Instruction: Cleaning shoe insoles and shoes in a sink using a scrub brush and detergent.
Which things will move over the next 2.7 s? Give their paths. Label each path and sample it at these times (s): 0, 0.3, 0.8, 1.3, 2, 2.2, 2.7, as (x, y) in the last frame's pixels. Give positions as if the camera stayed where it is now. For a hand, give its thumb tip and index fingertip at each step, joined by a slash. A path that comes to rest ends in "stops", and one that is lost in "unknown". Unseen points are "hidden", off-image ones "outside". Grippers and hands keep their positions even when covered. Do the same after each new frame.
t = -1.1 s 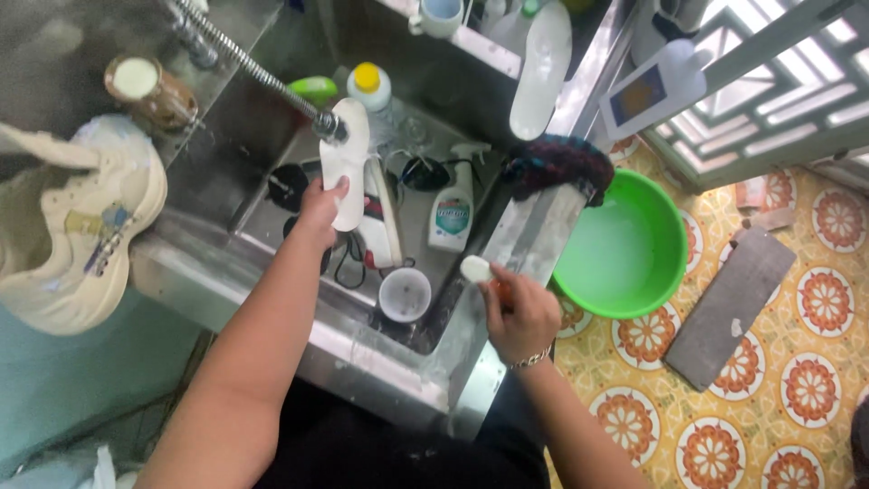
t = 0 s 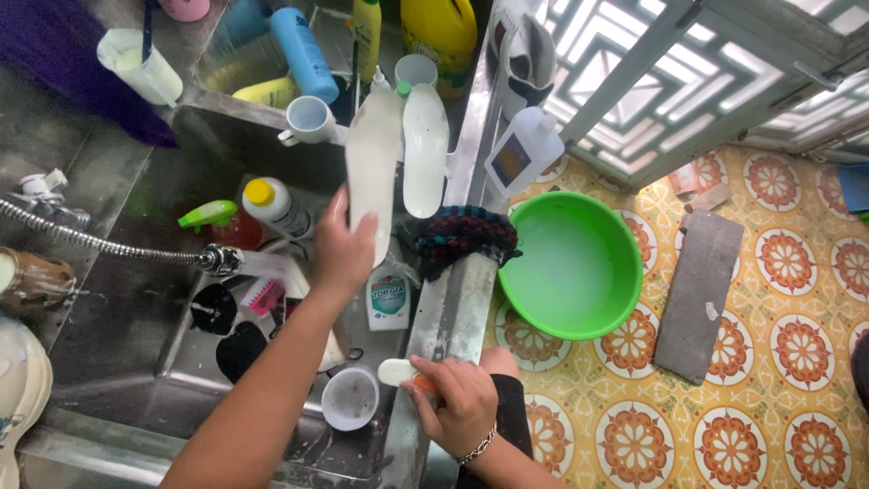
white shoe insole: (373, 170) (419, 151) stops
orange and white scrub brush: (409, 378) (411, 381) (424, 375) (442, 365) (447, 354) (443, 352) (432, 349)
metal faucet handle: (43, 185) (43, 185) (43, 185) (43, 185) (87, 209) (66, 206) hidden
left hand: (373, 214)/(362, 187) (416, 172)/(400, 150) (314, 242)/(320, 241) (264, 234)/(274, 236) (145, 240)/(129, 197) (157, 237)/(119, 213) (38, 466)/outside
right hand: (406, 384)/(416, 359) (408, 388)/(418, 364) (422, 380)/(430, 357) (440, 375)/(447, 351) (446, 360)/(451, 340) (440, 357)/(444, 339) (426, 356)/(437, 340)

